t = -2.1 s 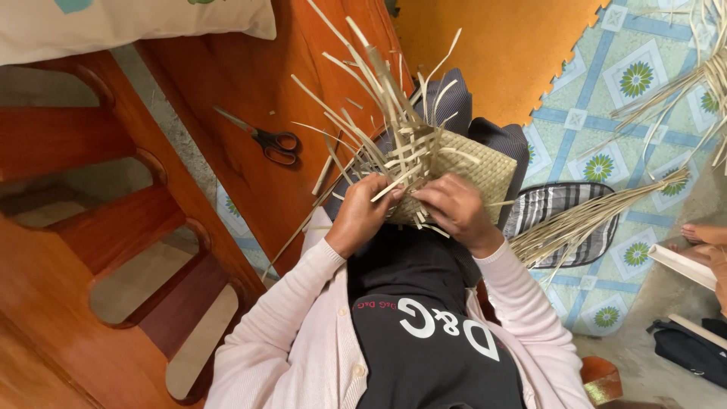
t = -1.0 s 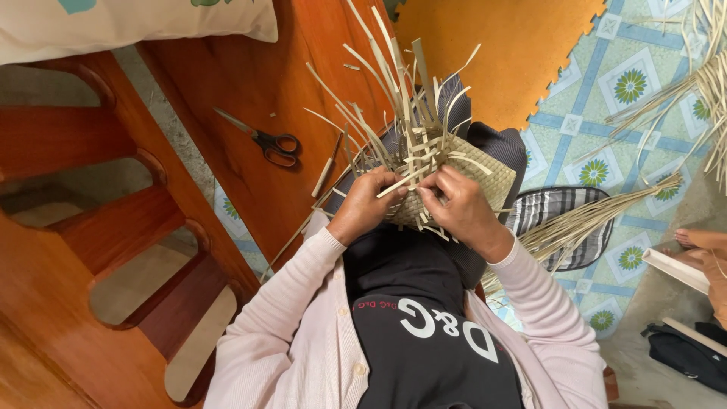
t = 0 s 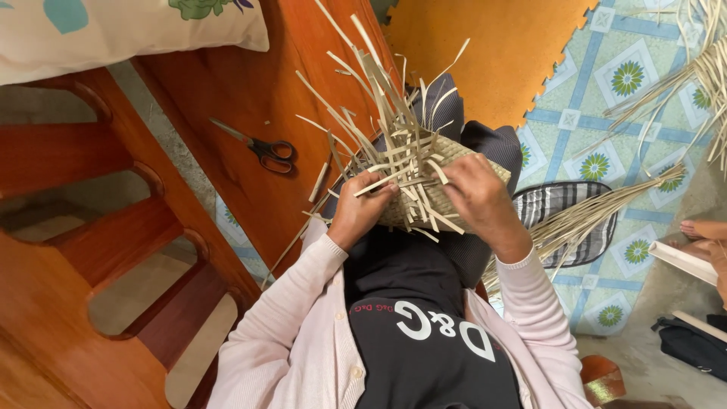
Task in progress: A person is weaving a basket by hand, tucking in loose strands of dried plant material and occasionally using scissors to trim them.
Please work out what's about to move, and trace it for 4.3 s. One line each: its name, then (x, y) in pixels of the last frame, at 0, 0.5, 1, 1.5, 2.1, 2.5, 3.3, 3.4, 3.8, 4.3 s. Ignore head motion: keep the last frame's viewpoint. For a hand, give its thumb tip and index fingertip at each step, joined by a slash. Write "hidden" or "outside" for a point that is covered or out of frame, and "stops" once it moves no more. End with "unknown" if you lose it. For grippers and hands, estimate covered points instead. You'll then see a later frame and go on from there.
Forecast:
left hand: (397, 187)/(389, 193) (394, 188)/(397, 185) (397, 187)/(405, 182) (408, 186)/(405, 183) (402, 186)/(407, 178) (408, 182)/(408, 182) (417, 190)/(414, 188) (413, 189)/(414, 186) (419, 184)/(416, 191) (425, 189)/(420, 193)
right hand: (440, 185)/(438, 175) (399, 180)/(412, 180) (409, 202)/(412, 198) (411, 177)/(404, 174) (412, 177)/(409, 168) (422, 198)/(411, 190) (418, 180)/(423, 172) (424, 177)/(426, 176) (431, 204)/(423, 199) (435, 169)/(437, 170)

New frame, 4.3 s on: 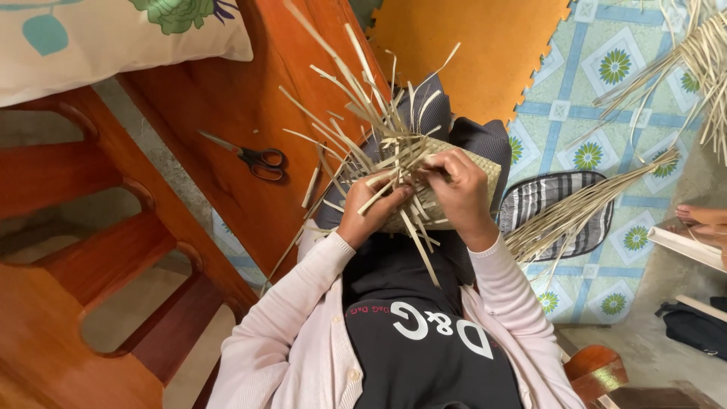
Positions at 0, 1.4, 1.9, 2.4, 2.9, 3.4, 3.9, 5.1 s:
left hand: (415, 187)/(410, 190) (424, 168)/(413, 184) (426, 173)/(412, 191) (426, 170)/(417, 177) (421, 174)/(409, 181) (433, 170)/(423, 178) (435, 171)/(426, 181) (414, 167)/(409, 175)
right hand: (424, 166)/(426, 167) (411, 198)/(408, 196) (417, 173)/(427, 171) (435, 188)/(445, 186) (426, 181)/(441, 188) (442, 177)/(449, 180) (427, 183)/(433, 186) (439, 182)/(452, 174)

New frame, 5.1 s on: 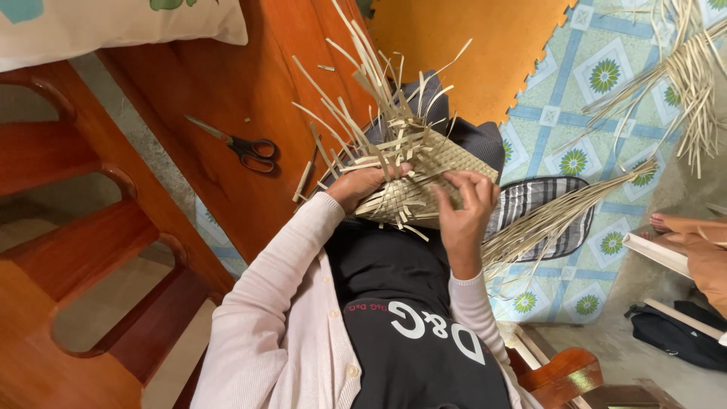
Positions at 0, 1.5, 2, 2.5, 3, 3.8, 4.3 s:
left hand: (410, 169)/(403, 176) (437, 178)/(421, 188) (437, 175)/(426, 186) (413, 174)/(405, 182) (412, 177)/(408, 180) (413, 195)/(411, 192) (405, 180)/(407, 190)
right hand: (434, 185)/(446, 177) (430, 189)/(446, 189) (424, 185)/(429, 189) (433, 189)/(438, 196) (411, 197)/(426, 196) (411, 205)/(425, 197) (409, 225)/(399, 217)

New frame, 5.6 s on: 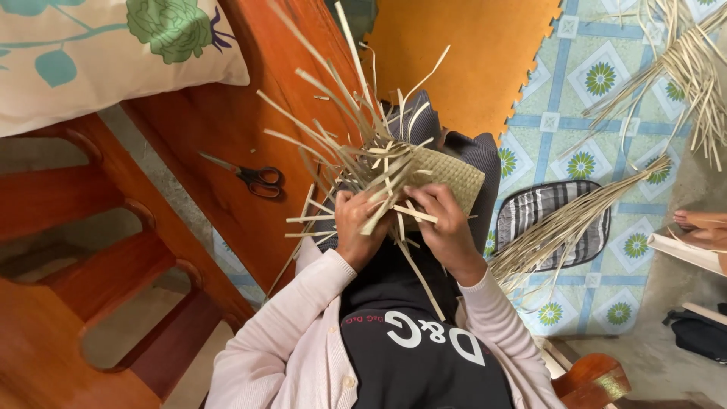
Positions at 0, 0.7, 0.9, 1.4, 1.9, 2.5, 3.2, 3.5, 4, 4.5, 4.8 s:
partly woven straw basket: (411, 187) (406, 185) (405, 184) (404, 182) (406, 181) (411, 184) (410, 182) (411, 183) (410, 185) (392, 172) (385, 168)
left hand: (394, 206)/(393, 206) (395, 187)/(391, 198) (388, 193)/(382, 202) (363, 204)/(362, 201) (376, 195)/(374, 205) (388, 197)/(383, 197) (381, 198)/(385, 201) (378, 198)/(377, 203) (384, 200)/(382, 190) (345, 148)/(345, 141) (337, 128)/(338, 123)
right hand: (420, 203)/(409, 185) (385, 210)/(389, 196) (383, 210)/(385, 197) (380, 208)/(383, 197) (383, 206)/(382, 196) (395, 194)/(402, 185) (388, 196)/(396, 198) (384, 195)/(395, 194) (366, 223)/(357, 217) (261, 179)/(259, 176) (253, 171)/(247, 169)

